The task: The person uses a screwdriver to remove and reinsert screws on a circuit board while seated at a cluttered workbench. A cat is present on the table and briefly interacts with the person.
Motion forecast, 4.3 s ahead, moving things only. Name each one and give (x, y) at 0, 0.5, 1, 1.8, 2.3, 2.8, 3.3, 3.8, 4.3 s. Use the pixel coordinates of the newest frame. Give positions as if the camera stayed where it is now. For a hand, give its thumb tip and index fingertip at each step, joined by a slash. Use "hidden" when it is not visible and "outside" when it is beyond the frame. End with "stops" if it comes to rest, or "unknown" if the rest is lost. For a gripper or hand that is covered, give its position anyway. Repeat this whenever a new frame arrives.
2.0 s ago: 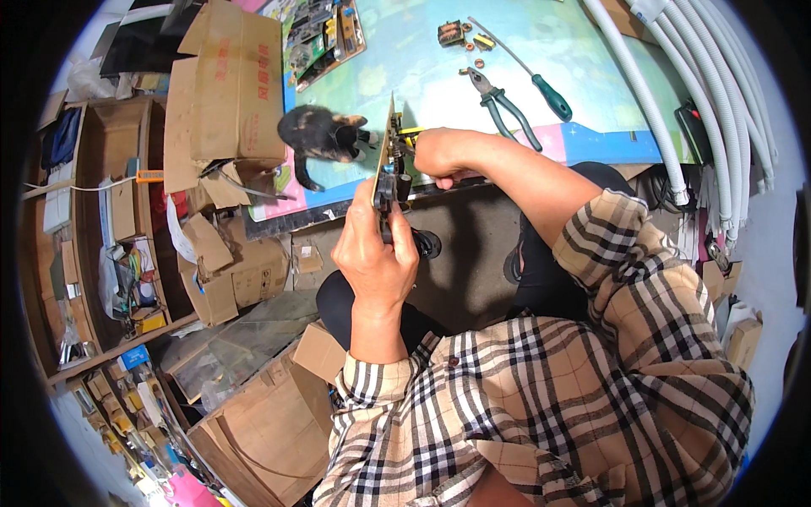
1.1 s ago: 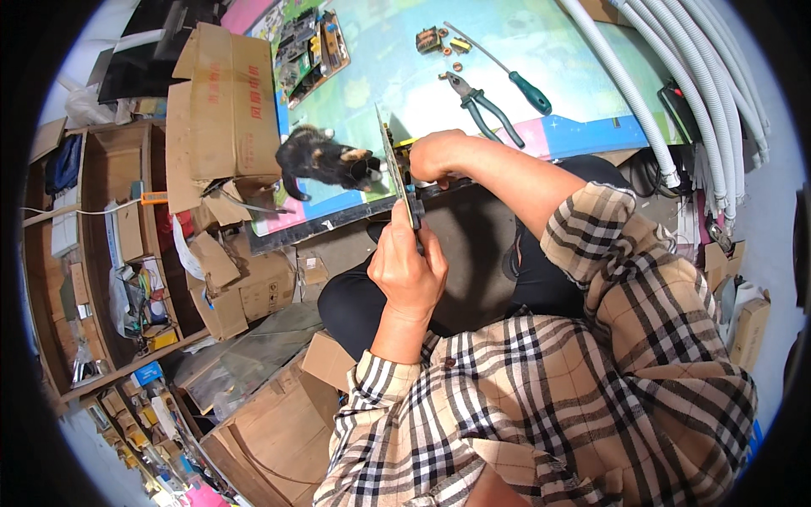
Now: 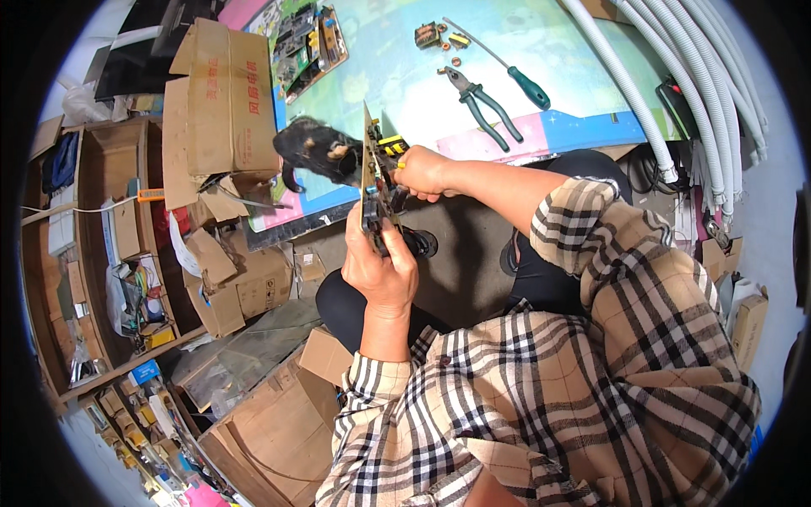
yellow circuit board with green underside: (374, 175) (357, 182) (367, 179) (310, 216) (320, 203) (320, 205) (329, 213) (347, 207) (349, 208)
small yellow-handled cutters: (395, 165) (378, 172) (400, 151) (432, 121) (446, 94) (467, 94) (484, 72) (473, 72) (471, 94)
yellow and black transformer: (392, 147) (380, 151) (382, 148) (430, 84) (446, 76) (465, 82) (465, 65) (457, 67) (470, 65)
left hand: (380, 219)/(359, 204) (356, 221)/(329, 208) (370, 222)/(349, 205) (276, 239)/(265, 233) (284, 257)/(277, 250) (286, 252)/(277, 244) (297, 237)/(291, 232) (296, 227)/(299, 224) (291, 233)/(298, 225)
right hand: (391, 180)/(407, 189) (374, 174)/(384, 189) (380, 173)/(405, 180) (415, 109)/(423, 123) (446, 102)/(454, 101) (473, 100)/(478, 107) (483, 57)/(481, 69) (479, 57)/(480, 72) (483, 86)/(486, 85)

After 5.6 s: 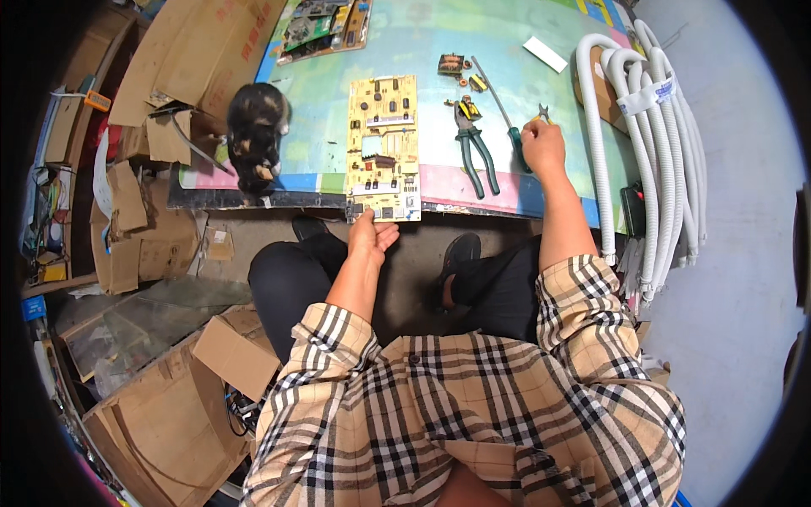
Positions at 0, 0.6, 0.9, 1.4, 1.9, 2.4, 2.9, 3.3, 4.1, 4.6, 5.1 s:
yellow circuit board with green underside: (383, 148) (388, 132) stops
long green-handled screwdriver: (506, 118) (518, 122) (497, 196) (465, 210) (465, 203) (469, 187) (439, 151) (445, 184) (448, 199) (456, 197) (457, 194)
small yellow and black coil component: (411, 181) (421, 145) stops
left hand: (366, 207)/(379, 210) (396, 204)/(406, 223) (414, 188)/(396, 168) (431, 194)/(412, 162) stops
right hand: (523, 133)/(528, 129) (524, 135)/(524, 145) (518, 222)/(517, 198) (499, 248)/(499, 221) (501, 231)/(496, 215) (519, 215)/(512, 198) (495, 150)/(490, 146) (502, 211)/(495, 193) (501, 228)/(494, 203) (507, 230)/(503, 207) (499, 232)/(494, 206)

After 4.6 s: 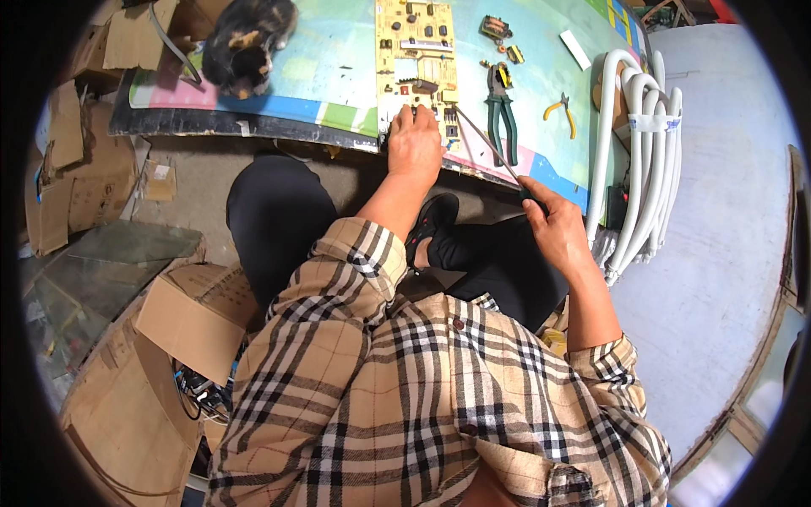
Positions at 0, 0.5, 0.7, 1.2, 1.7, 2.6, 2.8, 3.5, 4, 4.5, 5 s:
yellow circuit board with green underside: (417, 71) (418, 71) (420, 69) (420, 66) (426, 65) (322, 11) (318, 14) (431, 45) (427, 46) (421, 72) (411, 75)
long green-handled screwdriver: (503, 162) (497, 160) (504, 162) (502, 181) (495, 175) (481, 149) (478, 149) (497, 164) (496, 162) (496, 168) (472, 188)
small yellow and black coil component: (450, 96) (448, 97) (452, 96) (450, 94) (451, 81) hidden hidden (437, 63) (432, 60) (436, 97) (429, 108)
left hand: (440, 148)/(429, 113) (437, 152)/(427, 114) (432, 152)/(427, 110) (416, 145)/(421, 107) (396, 131)/(411, 89) (255, 44)/(270, 15) (249, 48)/(261, 16) (375, 119)/(417, 67) (376, 120)/(416, 68) (393, 155)/(426, 113) (407, 156)/(398, 111)
right hand: (528, 204)/(525, 180) (518, 203)/(516, 176) (522, 207)/(522, 180) (517, 224)/(518, 199) (510, 221)/(512, 193) (501, 205)/(505, 170) (500, 206)/(503, 170) (511, 212)/(516, 183) (513, 215)/(517, 184) (510, 216)/(513, 187) (488, 235)/(488, 211)

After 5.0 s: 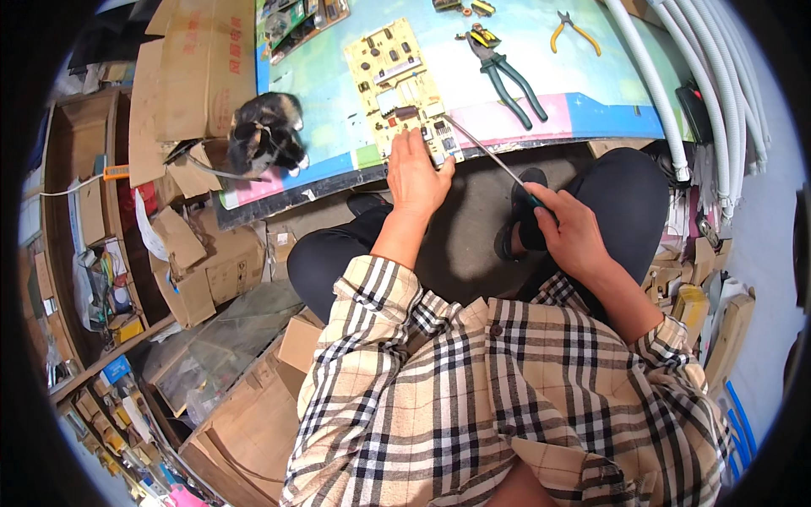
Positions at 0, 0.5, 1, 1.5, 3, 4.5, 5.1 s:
long green-handled screwdriver: (504, 169) (501, 181) (500, 187) (507, 186) (516, 159) (512, 162) (511, 144)
left hand: (447, 159)/(414, 126) (444, 148)/(396, 129) (448, 152)/(403, 129) (447, 150)/(402, 127) (454, 148)/(408, 124) stops
right hand: (541, 210)/(531, 185) (522, 214)/(514, 200) (515, 212)/(506, 204) (518, 204)/(507, 201) (536, 179)/(530, 169) (526, 191)/(523, 183) (536, 186)/(537, 167)

